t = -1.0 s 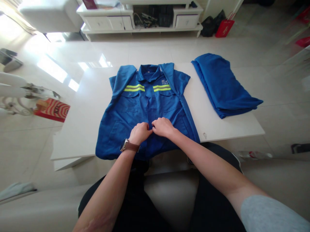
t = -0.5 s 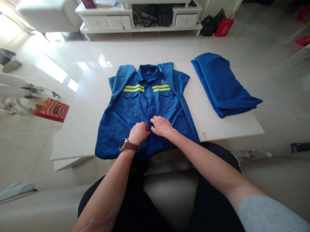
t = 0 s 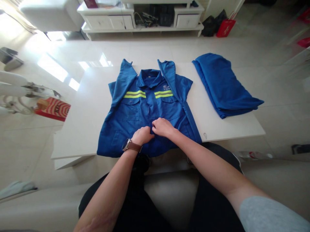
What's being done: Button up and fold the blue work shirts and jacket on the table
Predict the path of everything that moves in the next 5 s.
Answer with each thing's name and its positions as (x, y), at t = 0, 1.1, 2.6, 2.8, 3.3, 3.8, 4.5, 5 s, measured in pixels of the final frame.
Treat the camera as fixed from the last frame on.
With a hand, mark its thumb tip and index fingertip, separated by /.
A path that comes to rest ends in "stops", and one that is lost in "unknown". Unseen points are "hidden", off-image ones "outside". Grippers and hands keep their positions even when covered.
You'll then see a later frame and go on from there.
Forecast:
blue work jacket with yellow reflective stripes: (149, 117) (150, 122) (150, 123) (150, 123) (150, 123) (150, 123) stops
left hand: (152, 135)/(150, 134) (152, 133)/(151, 135) (153, 134)/(152, 135) (154, 134)/(153, 136) (153, 133)/(154, 133) (153, 132)/(154, 128) stops

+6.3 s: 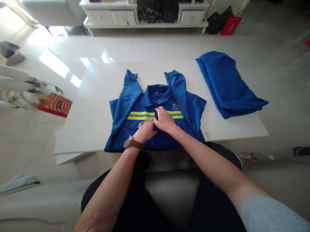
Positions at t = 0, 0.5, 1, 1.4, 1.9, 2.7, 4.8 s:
blue work jacket with yellow reflective stripes: (155, 125) (156, 125) (155, 125) (155, 125) (153, 125) (153, 124) (149, 119)
left hand: (156, 131)/(158, 124) (156, 133)/(158, 126) (157, 134)/(158, 127) (157, 134)/(159, 126) (157, 133)/(157, 125) (156, 132)/(155, 125) (176, 131)/(175, 125)
right hand: (156, 118)/(155, 110) (153, 118)/(152, 113) (153, 119)/(151, 111) (152, 119)/(151, 111) (152, 119)/(151, 112) (152, 121)/(153, 111) (224, 82)/(230, 78)

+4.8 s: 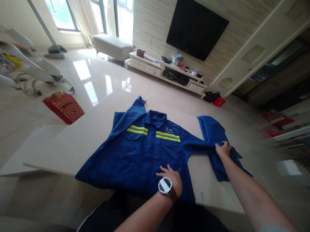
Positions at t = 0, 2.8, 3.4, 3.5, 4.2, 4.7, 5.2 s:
blue work jacket with yellow reflective stripes: (148, 153) (150, 156) (154, 139) (154, 139) (154, 137) (151, 138) (150, 137)
left hand: (175, 181)/(174, 172) (180, 190)/(176, 183) (171, 185)/(171, 176) (172, 186)/(172, 178) (174, 186)/(172, 178) (172, 189)/(173, 183) (173, 191)/(173, 185)
right hand: (219, 145)/(223, 143) (138, 143)/(135, 136) (145, 118)/(146, 115) (142, 125)/(142, 120) (149, 140)/(147, 133) stops

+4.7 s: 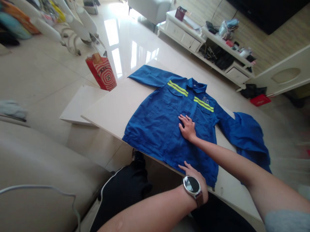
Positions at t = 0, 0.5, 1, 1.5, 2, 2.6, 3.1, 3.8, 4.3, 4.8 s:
left hand: (197, 176)/(196, 170) (198, 178)/(196, 171) (199, 181)/(197, 174) (200, 184)/(199, 176) (200, 184)/(199, 177) (201, 186)/(199, 177) (200, 188)/(200, 178) (201, 188)/(200, 178) (209, 163)/(210, 168) unknown
right hand: (180, 124)/(178, 117) (180, 124)/(178, 117) (180, 124)/(178, 117) (180, 124)/(178, 117) (180, 124)/(178, 117) (180, 124)/(178, 117) (180, 124)/(178, 117) (180, 124)/(179, 117) (234, 145)/(227, 158) (253, 163)/(239, 172)

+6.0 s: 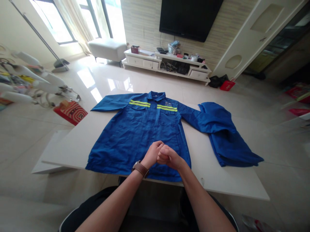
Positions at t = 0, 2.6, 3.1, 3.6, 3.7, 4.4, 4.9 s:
left hand: (165, 145)/(163, 151) (165, 146)/(162, 150) (164, 146)/(164, 152) (165, 145)/(162, 153) (164, 145)/(161, 154) (163, 147)/(160, 154) (163, 146)/(157, 154)

